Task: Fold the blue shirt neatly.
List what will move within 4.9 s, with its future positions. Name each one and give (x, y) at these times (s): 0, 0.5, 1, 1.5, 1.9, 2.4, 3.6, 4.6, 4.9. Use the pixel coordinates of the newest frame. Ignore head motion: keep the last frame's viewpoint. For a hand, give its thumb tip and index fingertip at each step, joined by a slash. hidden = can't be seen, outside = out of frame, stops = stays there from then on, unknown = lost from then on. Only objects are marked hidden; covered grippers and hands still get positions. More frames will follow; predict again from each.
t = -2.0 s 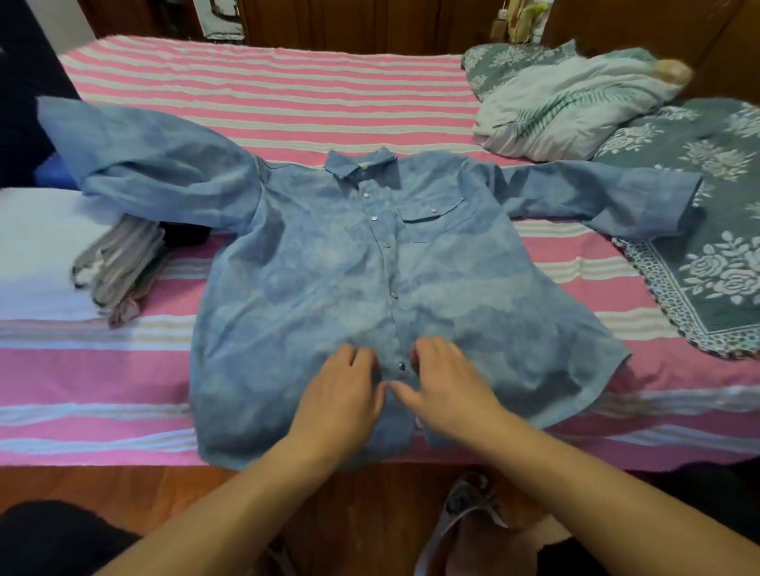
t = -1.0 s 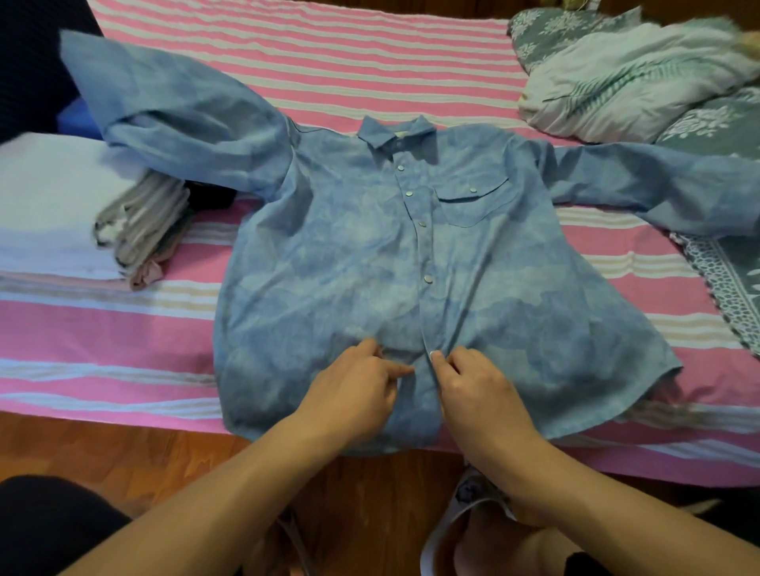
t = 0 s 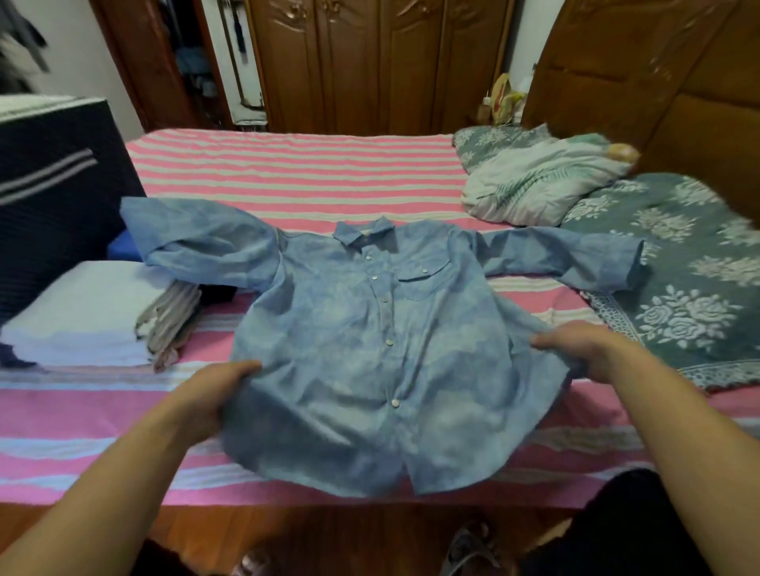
light blue button-up shirt: (387, 335) (384, 351) (367, 320) (360, 228) (443, 325) (426, 259) outside outside outside
left hand: (264, 371)/(271, 378) (243, 489)/(234, 506) (205, 257)/(175, 252) (313, 235)/(329, 211) (324, 320)/(318, 319) (323, 315)/(327, 299) outside outside outside
right hand: (530, 344)/(528, 352) (589, 433)/(597, 434) (372, 262)/(375, 263) (306, 195)/(300, 186) (561, 291)/(577, 298) (403, 210)/(408, 212) unknown

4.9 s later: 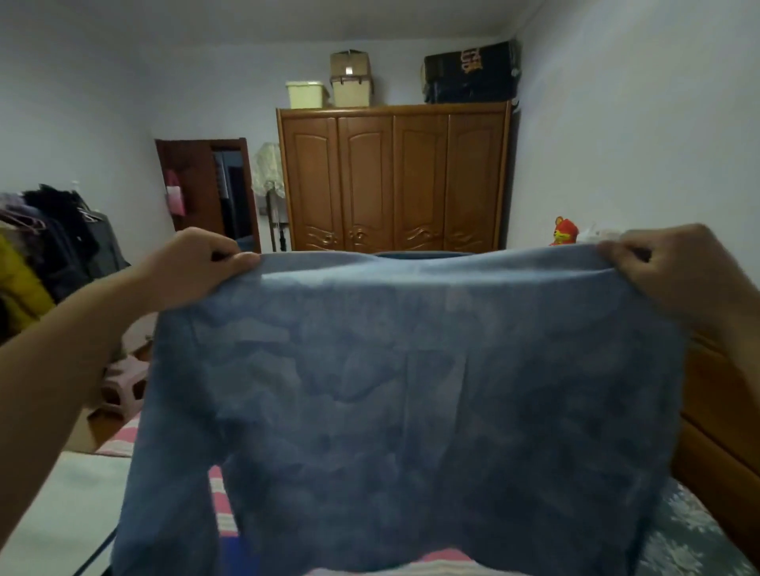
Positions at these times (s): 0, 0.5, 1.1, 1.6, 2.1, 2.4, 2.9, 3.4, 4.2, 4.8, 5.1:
light blue button-up shirt: (416, 422) (434, 549) outside outside outside outside outside outside outside outside outside
left hand: (255, 261)/(239, 285) (306, 337)/(291, 352) outside outside outside outside outside/(117, 569) outside outside outside outside
right hand: (602, 245)/(612, 270) (520, 321)/(538, 337) outside outside outside outside outside/(333, 568) outside (369, 556)/(364, 554) outside outside

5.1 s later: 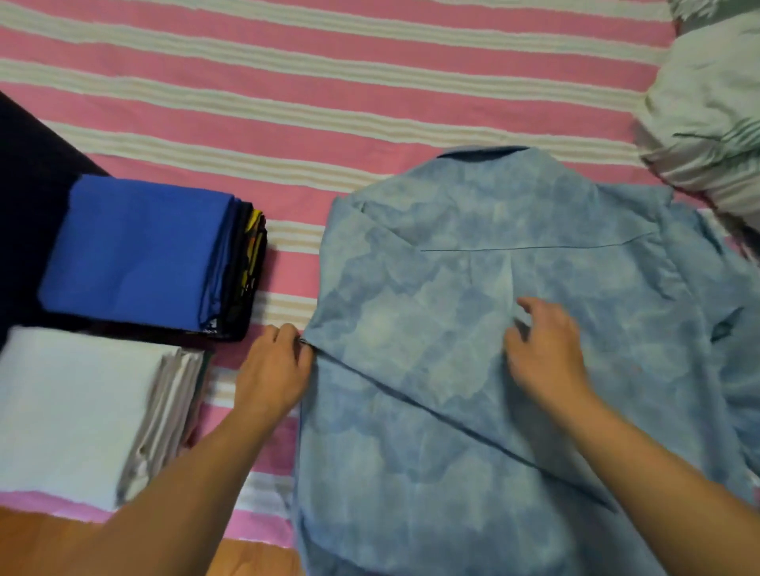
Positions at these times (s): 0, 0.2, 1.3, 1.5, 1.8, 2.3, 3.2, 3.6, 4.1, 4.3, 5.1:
light blue button-up shirt: (499, 368) (494, 362) (467, 332) (464, 344) (455, 352) (448, 346) (549, 310) (529, 301) (536, 305) (536, 303) (602, 313)
left hand: (305, 344)/(296, 350) (301, 344)/(297, 351) (281, 355)/(269, 354) (270, 427)/(255, 442) (237, 468)/(239, 477) outside/(324, 562) (747, 362)/(746, 289) (646, 355)/(643, 331) (634, 355)/(646, 339) (663, 365)/(645, 359) outside
right hand: (513, 334)/(521, 311) (353, 216)/(362, 215) (304, 236)/(308, 208) (319, 236)/(324, 204) (524, 371)/(557, 355) (627, 471)/(636, 435) outside outside outside outside outside

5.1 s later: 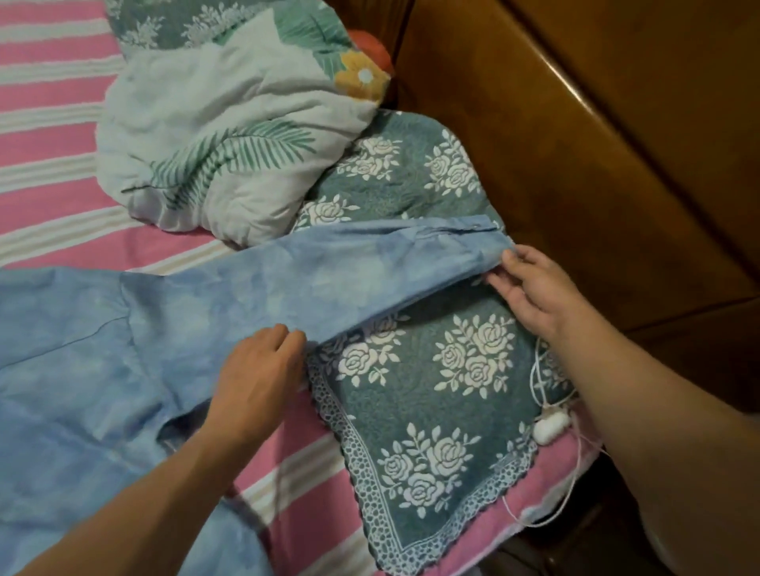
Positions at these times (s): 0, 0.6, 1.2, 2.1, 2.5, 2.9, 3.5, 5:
light blue button-up shirt: (101, 422) (73, 426) outside (12, 567) (23, 535) (43, 500) (38, 502) (33, 524)
left hand: (297, 367)/(289, 361) (310, 391)/(320, 349) unknown
right hand: (503, 257)/(500, 249) (454, 285)/(452, 283) outside (194, 405)/(206, 400) (202, 431)/(190, 415) (208, 417)/(209, 414) (145, 444)/(176, 389) outside

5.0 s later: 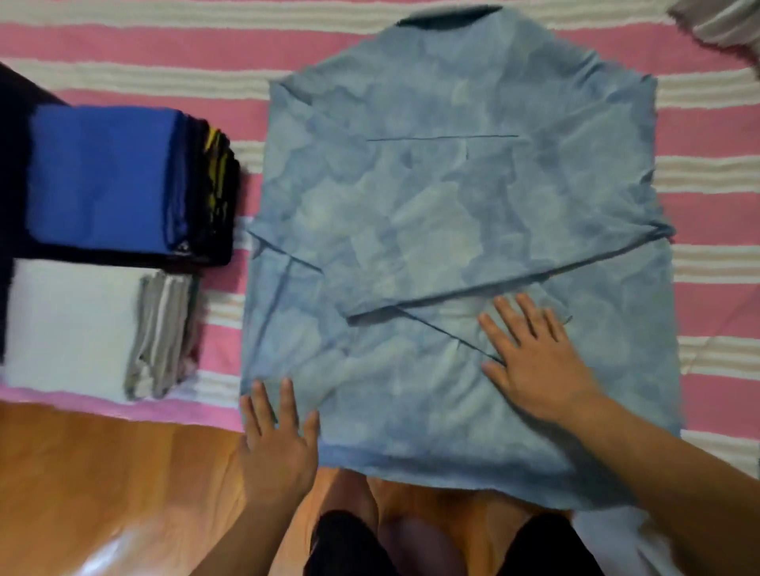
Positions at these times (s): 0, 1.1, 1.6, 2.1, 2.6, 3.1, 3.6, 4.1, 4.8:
light blue button-up shirt: (461, 267) (461, 267) (461, 267) (461, 267) (446, 230) (437, 254) (437, 254) (437, 254) (462, 275)
left hand: (312, 420)/(286, 391) (420, 279)/(440, 246) (529, 111)/(532, 63) (518, 107)/(520, 62) (519, 10)/(491, 35) (532, 70)/(546, 32) (482, 87)/(463, 37) (461, 36)/(451, 1) (603, 120)/(656, 105)
right hand: (486, 366)/(490, 327) (609, 255)/(663, 235) (598, 210)/(634, 170) (559, 188)/(589, 163) (559, 189)/(590, 164) (558, 191)/(589, 164) (564, 189)/(592, 162) (561, 189)/(588, 168) (668, 308)/(696, 302)

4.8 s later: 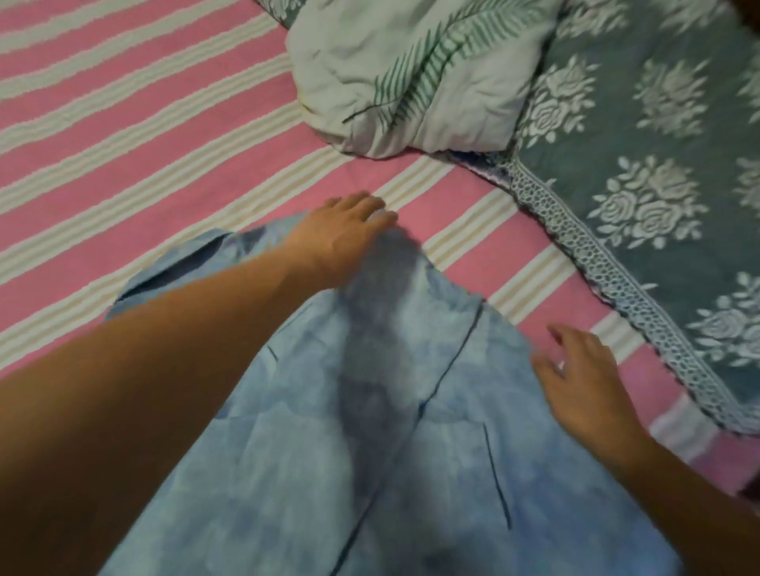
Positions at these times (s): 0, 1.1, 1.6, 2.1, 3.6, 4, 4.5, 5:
light blue button-up shirt: (368, 433) (292, 494) (254, 502) (254, 502) (267, 563) (262, 562) (278, 561) (266, 538)
left hand: (359, 254)/(385, 220) (213, 318)/(221, 296) (362, 368)/(339, 325) (452, 554)/(434, 486) outside outside outside outside

